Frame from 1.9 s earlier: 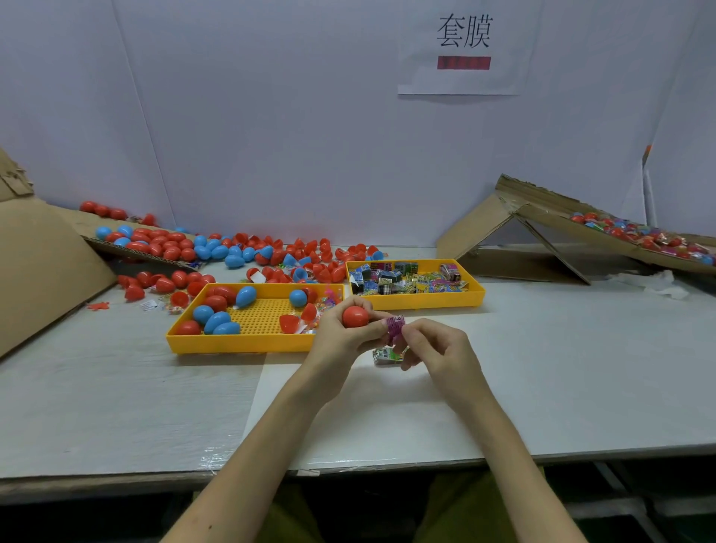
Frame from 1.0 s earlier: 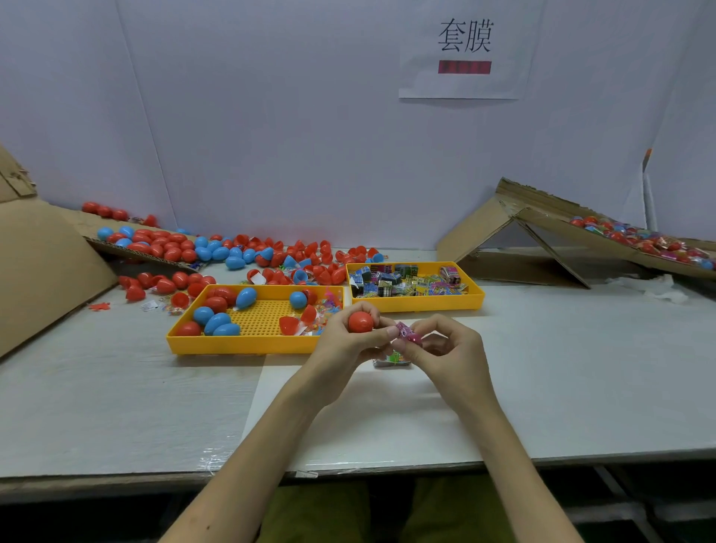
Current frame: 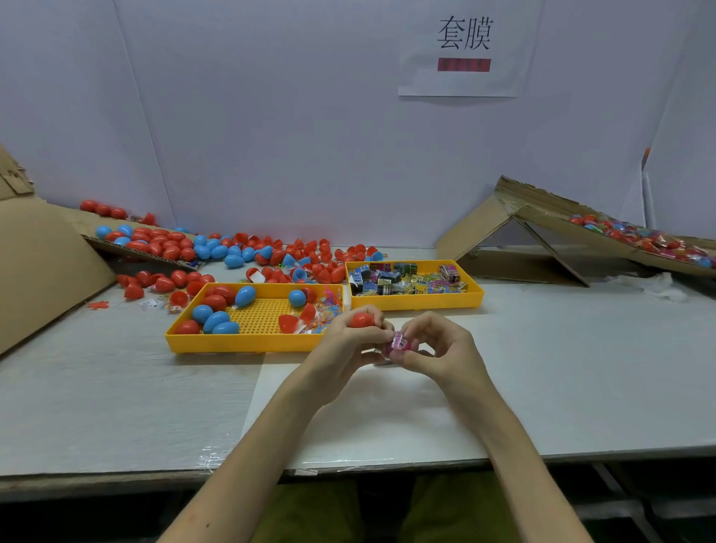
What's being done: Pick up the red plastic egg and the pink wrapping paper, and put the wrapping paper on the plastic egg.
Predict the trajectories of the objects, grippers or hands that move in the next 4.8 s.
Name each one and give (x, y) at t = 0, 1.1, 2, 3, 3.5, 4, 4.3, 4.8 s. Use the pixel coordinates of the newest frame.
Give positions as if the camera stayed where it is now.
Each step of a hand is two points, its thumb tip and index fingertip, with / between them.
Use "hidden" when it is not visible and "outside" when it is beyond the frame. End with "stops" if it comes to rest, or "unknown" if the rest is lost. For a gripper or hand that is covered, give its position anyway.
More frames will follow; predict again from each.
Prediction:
red plastic egg: (361, 320) (363, 323) (353, 314) (393, 315) (393, 321) (395, 325) stops
pink wrapping sleeve: (398, 344) (397, 350) (403, 355) (423, 314) (414, 323) (413, 328) stops
left hand: (395, 338)/(384, 331) (398, 343)/(383, 331) (390, 321)/(375, 321) (397, 319)/(396, 300) (402, 324)/(399, 307) (405, 334)/(406, 312) stops
right hand: (381, 361)/(402, 343) (395, 335)/(386, 347) (401, 339)/(392, 352) (437, 312)/(421, 308) (422, 319)/(413, 316) (422, 324)/(413, 328) stops

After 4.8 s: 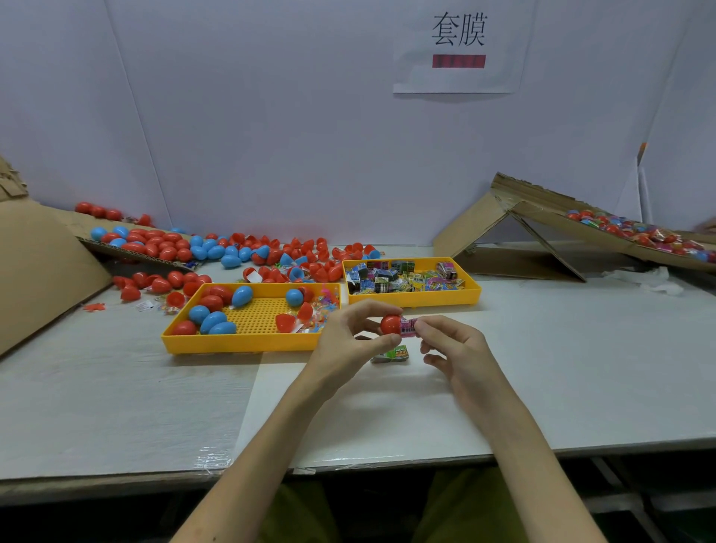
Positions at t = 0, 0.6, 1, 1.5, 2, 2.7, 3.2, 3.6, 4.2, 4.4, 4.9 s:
pink wrapping sleeve: (408, 327) (411, 322) (399, 311) (397, 311) (400, 310) (397, 312) stops
left hand: (403, 334)/(404, 311) (405, 329)/(404, 312) (399, 327)/(393, 319) (397, 330)/(392, 320) (395, 313)/(413, 315) (396, 312)/(416, 318) (393, 313)/(412, 312) (393, 317)/(409, 311) (392, 318)/(406, 307) stops
right hand: (415, 322)/(407, 322) (419, 313)/(421, 327) (389, 331)/(404, 316) (401, 334)/(405, 308) stops

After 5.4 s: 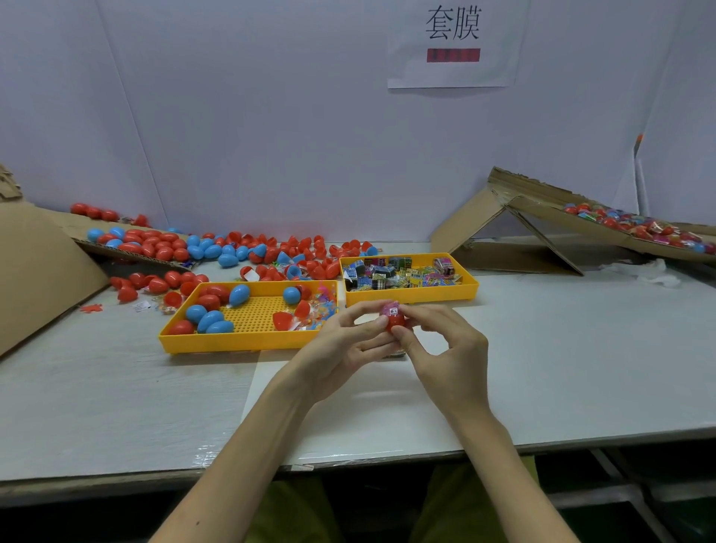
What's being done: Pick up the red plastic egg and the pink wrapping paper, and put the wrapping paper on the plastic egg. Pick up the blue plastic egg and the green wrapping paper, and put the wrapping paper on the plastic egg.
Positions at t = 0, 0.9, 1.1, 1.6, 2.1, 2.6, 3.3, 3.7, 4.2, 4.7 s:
red plastic egg: (395, 318) (396, 317) (395, 317) (419, 281) hidden hidden hidden hidden hidden hidden
pink wrapping sleeve: (392, 311) (396, 316) (395, 316) (419, 279) hidden hidden hidden hidden hidden hidden
green wrapping sleeve: (388, 349) (388, 349) (388, 349) (388, 349) (388, 349) (387, 347) (388, 347) (398, 343) (423, 315) (390, 313)
left hand: (393, 319)/(399, 303) (384, 311)/(393, 305) (381, 310)/(390, 306) (385, 351)/(396, 327) (375, 347)/(388, 319) (383, 349)/(387, 324) (384, 352)/(387, 328) (383, 351)/(385, 326) (382, 351)/(384, 328) (384, 315)/(384, 323)
right hand: (395, 328)/(400, 301) (401, 322)/(402, 299) (400, 323)/(398, 298) (423, 282)/(414, 284) (397, 300)/(396, 308) (397, 344)/(392, 330) (391, 340)/(392, 327) (406, 339)/(402, 331) (432, 311)/(427, 301) (399, 315)/(397, 313)

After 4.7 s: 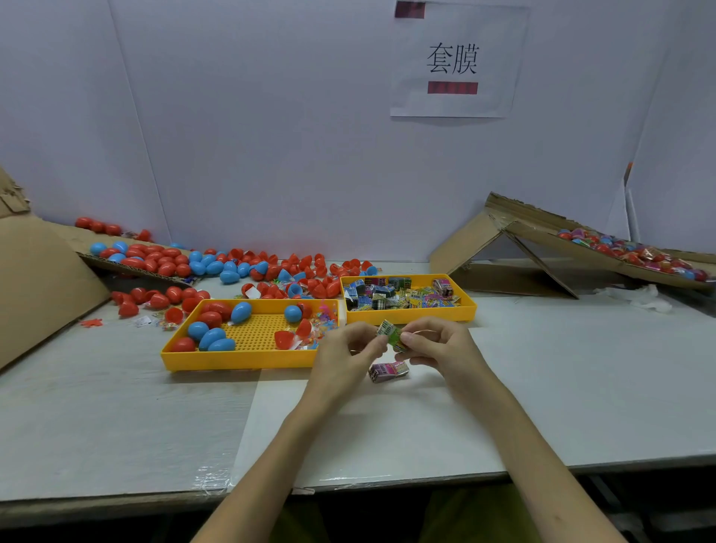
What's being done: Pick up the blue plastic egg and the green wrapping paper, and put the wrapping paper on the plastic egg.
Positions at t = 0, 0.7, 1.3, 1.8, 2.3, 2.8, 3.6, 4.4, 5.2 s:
green wrapping sleeve: (393, 335) (392, 335) (383, 348) (387, 345) (404, 337) (389, 333) (405, 318) (403, 323) (402, 316)
blue plastic egg: (211, 338) (211, 338) (211, 338) (211, 338) (211, 338) (211, 338) hidden (295, 320) (371, 307)
left hand: (385, 336)/(386, 344) (388, 337)/(388, 336) (376, 346)/(369, 348) (383, 343)/(376, 342) (384, 329)/(381, 345) (364, 321)/(369, 334) (246, 331)/(208, 312) (305, 325)/(301, 304) (374, 309)/(370, 292)
right hand: (400, 336)/(399, 334) (396, 339)/(393, 341) (390, 337)/(385, 344) (395, 341)/(394, 346) (408, 330)/(403, 335) (403, 333)/(392, 329) (416, 320)/(407, 314) stops

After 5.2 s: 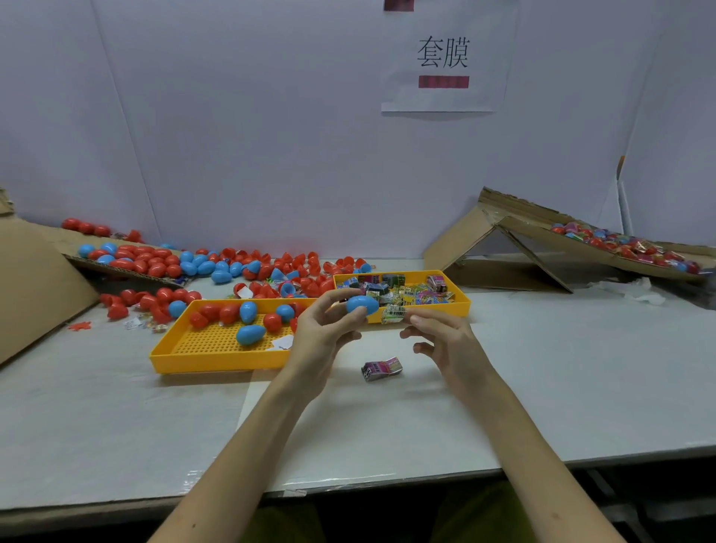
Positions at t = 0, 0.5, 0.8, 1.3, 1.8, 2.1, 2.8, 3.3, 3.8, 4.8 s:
green wrapping sleeve: (394, 313) (392, 315) (393, 323) (393, 326) (392, 329) (391, 329) (390, 331) (390, 320) (379, 320) (378, 313)
blue plastic egg: (361, 306) (372, 316) (374, 325) (380, 330) (377, 331) (378, 331) (380, 333) (383, 332) (380, 331) (380, 324)
left hand: (365, 307)/(362, 290) (375, 314)/(373, 298) (382, 323)/(384, 306) (388, 329)/(389, 310) (387, 331)/(387, 313) (387, 333)/(388, 315) (383, 324)/(389, 312) (387, 326)/(386, 316) (382, 331)/(374, 327) (373, 319)/(375, 317)
right hand: (407, 317)/(399, 314) (407, 318)/(396, 313) (401, 320)/(394, 316) (398, 324)/(397, 317) (395, 328)/(396, 321) (397, 326)/(396, 321) (394, 329)/(393, 321) (394, 326)/(401, 328) (380, 338)/(387, 319) (386, 335)/(393, 313)

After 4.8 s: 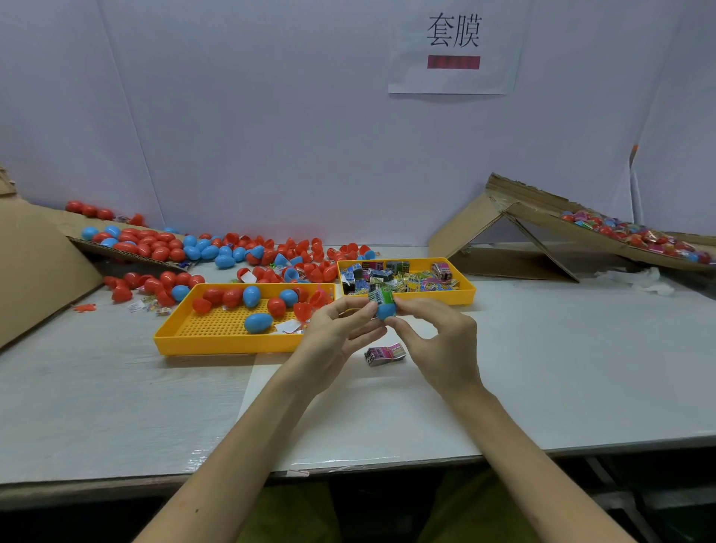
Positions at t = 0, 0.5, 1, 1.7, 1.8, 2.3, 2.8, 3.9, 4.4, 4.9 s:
left hand: (377, 303)/(379, 302) (377, 300)/(386, 297) (384, 305)/(394, 304) (376, 297)/(396, 300) (384, 305)/(396, 297) (388, 312)/(389, 289) (392, 308)/(390, 287) (377, 298)/(390, 291) (381, 300)/(391, 289) (378, 298)/(385, 289)
right hand: (390, 320)/(398, 298) (393, 316)/(397, 293) (398, 314)/(399, 298) (389, 315)/(395, 296) (390, 315)/(395, 290) (390, 318)/(397, 289) (389, 313)/(394, 287) (398, 310)/(393, 290) stops

